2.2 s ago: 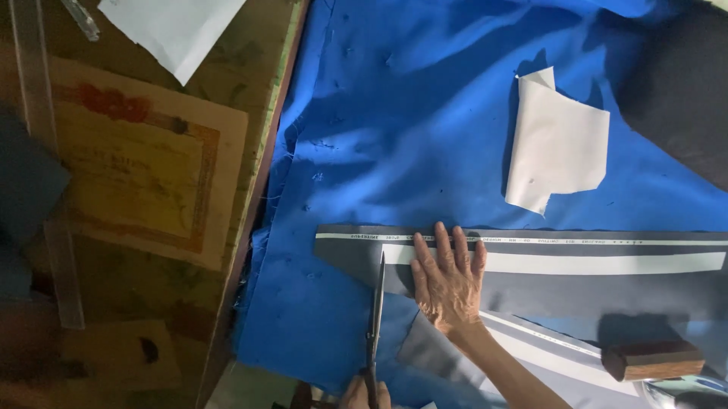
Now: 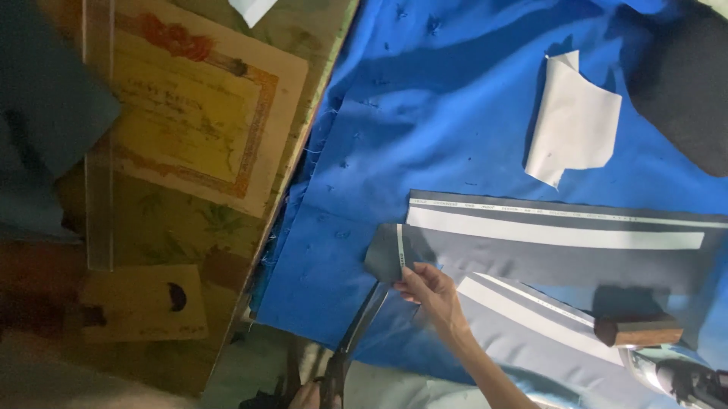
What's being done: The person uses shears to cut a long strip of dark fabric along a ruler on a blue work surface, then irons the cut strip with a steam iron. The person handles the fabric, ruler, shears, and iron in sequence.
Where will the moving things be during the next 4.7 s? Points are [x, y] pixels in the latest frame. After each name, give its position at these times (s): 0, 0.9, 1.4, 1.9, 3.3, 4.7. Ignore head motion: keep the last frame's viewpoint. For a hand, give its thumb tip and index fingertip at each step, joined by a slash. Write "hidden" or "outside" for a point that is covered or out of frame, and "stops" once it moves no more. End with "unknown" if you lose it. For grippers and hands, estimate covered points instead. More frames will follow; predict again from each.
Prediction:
large tailor's shears: [345, 350] [339, 338] [338, 322] [345, 315] [346, 298] [331, 303]
small triangular dark fabric scrap: [392, 252] [391, 251] [391, 254] [391, 253] [400, 254] [436, 234]
left hand: [338, 389]/[333, 387] [334, 377]/[326, 379] [330, 354]/[325, 349] [334, 350]/[334, 351] [331, 341]/[327, 337] [329, 334]/[326, 354]
right hand: [406, 269]/[397, 272] [399, 275]/[390, 276] [399, 277]/[391, 280] [398, 277]/[398, 288] [403, 278]/[393, 284] [456, 248]/[443, 228]

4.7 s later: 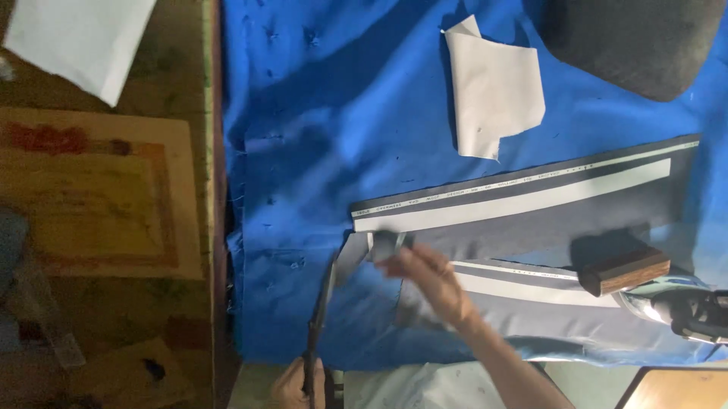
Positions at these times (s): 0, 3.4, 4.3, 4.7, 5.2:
large tailor's shears: [315, 327] [279, 241] [290, 243] [287, 264] [283, 287]
small triangular dark fabric scrap: [386, 244] [392, 81] stops
left hand: [319, 359]/[321, 378] [268, 287]/[256, 298] [276, 285]/[262, 299] unknown
right hand: [398, 261]/[386, 241] [396, 258]/[408, 242] [423, 297]/[419, 285] [409, 269]/[398, 289] [418, 280]/[405, 271]

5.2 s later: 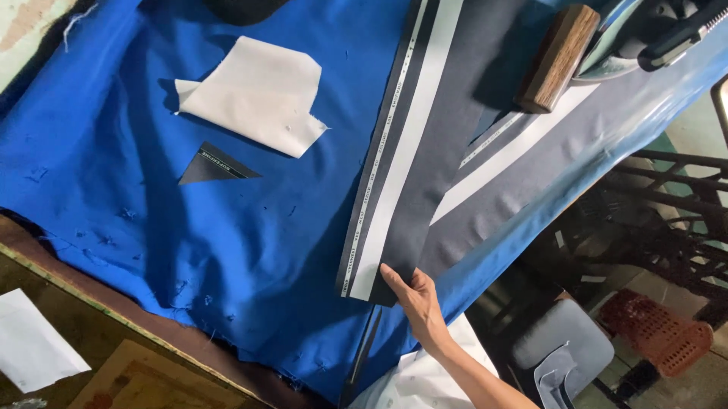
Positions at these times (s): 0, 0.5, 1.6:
large tailor's shears: [339, 339] [355, 354] [356, 350]
long dark fabric strip with white band: [416, 136] [414, 142] [412, 153]
right hand: [389, 270]/[382, 266] [398, 272]/[406, 293] [392, 292]/[396, 306]

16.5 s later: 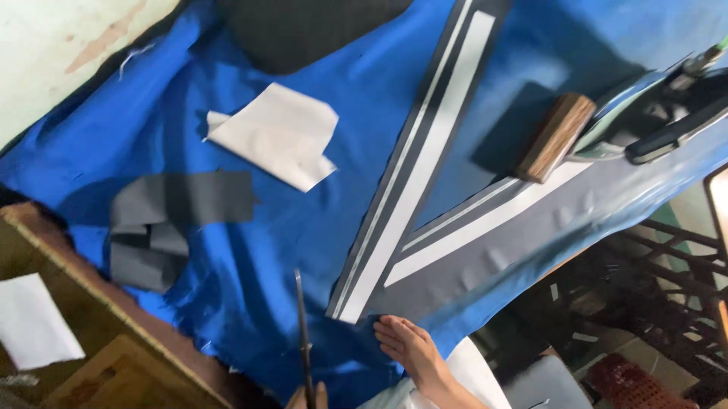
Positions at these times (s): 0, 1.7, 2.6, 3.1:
large tailor's shears: [305, 348] [364, 375] stops
long dark fabric strip with white band: [423, 159] [437, 189] [433, 195] [432, 198]
left hand: [324, 381]/[320, 401] outside outside [360, 408]/outside
right hand: [384, 314]/[374, 312] [417, 311]/[403, 298] [401, 317]/[395, 302] [400, 315]/[391, 306]

